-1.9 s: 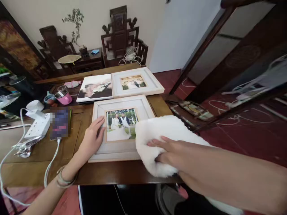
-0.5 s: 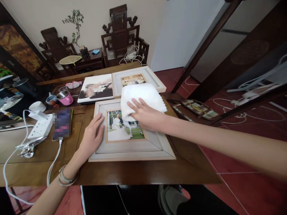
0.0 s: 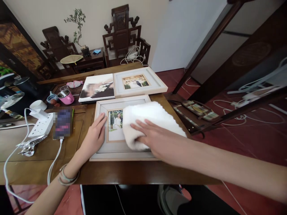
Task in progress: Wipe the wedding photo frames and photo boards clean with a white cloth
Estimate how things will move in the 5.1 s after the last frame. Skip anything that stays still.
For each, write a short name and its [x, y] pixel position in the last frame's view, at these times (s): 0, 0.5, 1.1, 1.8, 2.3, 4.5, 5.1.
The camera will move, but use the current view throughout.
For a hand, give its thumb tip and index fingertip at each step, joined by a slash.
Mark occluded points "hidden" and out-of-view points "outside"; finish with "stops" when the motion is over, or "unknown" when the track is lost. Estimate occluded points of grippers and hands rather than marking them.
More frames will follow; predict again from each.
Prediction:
white fluffy cloth: [150, 122] [147, 119] [135, 97] [129, 118] [130, 125] [166, 140] [191, 137]
right hand: [153, 142]/[138, 141] [145, 145]/[133, 137] [134, 115]/[124, 111] [126, 135]/[117, 133] [127, 148]/[118, 142] [160, 185]/[150, 173] [182, 162]/[173, 171]

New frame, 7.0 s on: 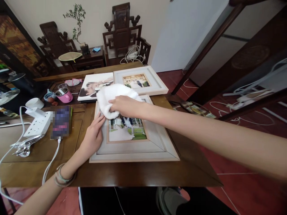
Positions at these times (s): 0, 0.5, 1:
white fluffy cloth: [117, 99] [158, 98] [165, 120]
left hand: [100, 129]/[108, 117] [100, 128]/[107, 117] [100, 125]/[99, 112]
right hand: [120, 109]/[115, 114] [163, 110]/[153, 118] [181, 139]/[156, 137]

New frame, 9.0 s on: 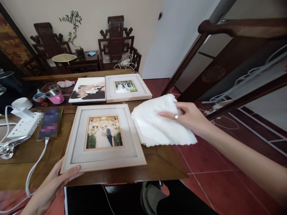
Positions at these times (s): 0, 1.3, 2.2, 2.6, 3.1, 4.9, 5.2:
white fluffy cloth: [161, 122] [172, 96] [138, 117] [134, 102] [134, 108] [145, 123] [144, 123]
white frame with golden floral wedding photo: [104, 132] [109, 128] stops
left hand: [82, 163]/[81, 152] [93, 124]/[91, 116] [96, 128]/[97, 121] [95, 128]/[98, 118] [93, 129]/[98, 121] [94, 126]/[98, 117] [94, 127]/[99, 117]
right hand: [157, 114]/[163, 115] [173, 96]/[188, 98] [138, 132]/[133, 137] [140, 117]/[125, 116] [135, 121]/[128, 121] [144, 142]/[134, 142] [141, 141]/[130, 140]

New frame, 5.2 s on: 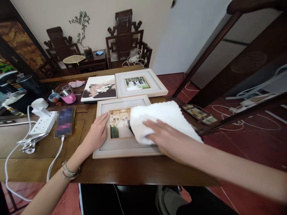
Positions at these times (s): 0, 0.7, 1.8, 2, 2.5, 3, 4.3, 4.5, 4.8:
white fluffy cloth: [161, 121] [167, 137] [166, 106] [178, 127] [160, 103] [173, 140] [160, 127] [163, 141] [151, 91]
right hand: [158, 140]/[146, 139] [165, 161]/[153, 159] [162, 120]/[153, 125] [172, 149]/[163, 152] [157, 118]/[149, 121] [154, 173]/[148, 165] [146, 149]/[144, 148] [151, 167]/[144, 162] [162, 110]/[142, 110]

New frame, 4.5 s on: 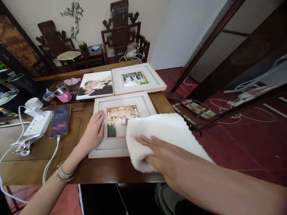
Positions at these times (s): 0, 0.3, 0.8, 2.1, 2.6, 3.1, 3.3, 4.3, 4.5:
white fluffy cloth: [161, 139] [148, 87] [158, 133] [142, 99] [146, 140] [131, 104] [138, 131] [134, 138] [128, 113]
right hand: [150, 166]/[142, 161] [159, 106]/[139, 107] [145, 156]/[139, 154] [139, 114]/[128, 112] [150, 177]/[125, 161] [129, 122]/[120, 121] [139, 161]/[122, 153] [136, 167]/[119, 159] [125, 129]/[113, 128]

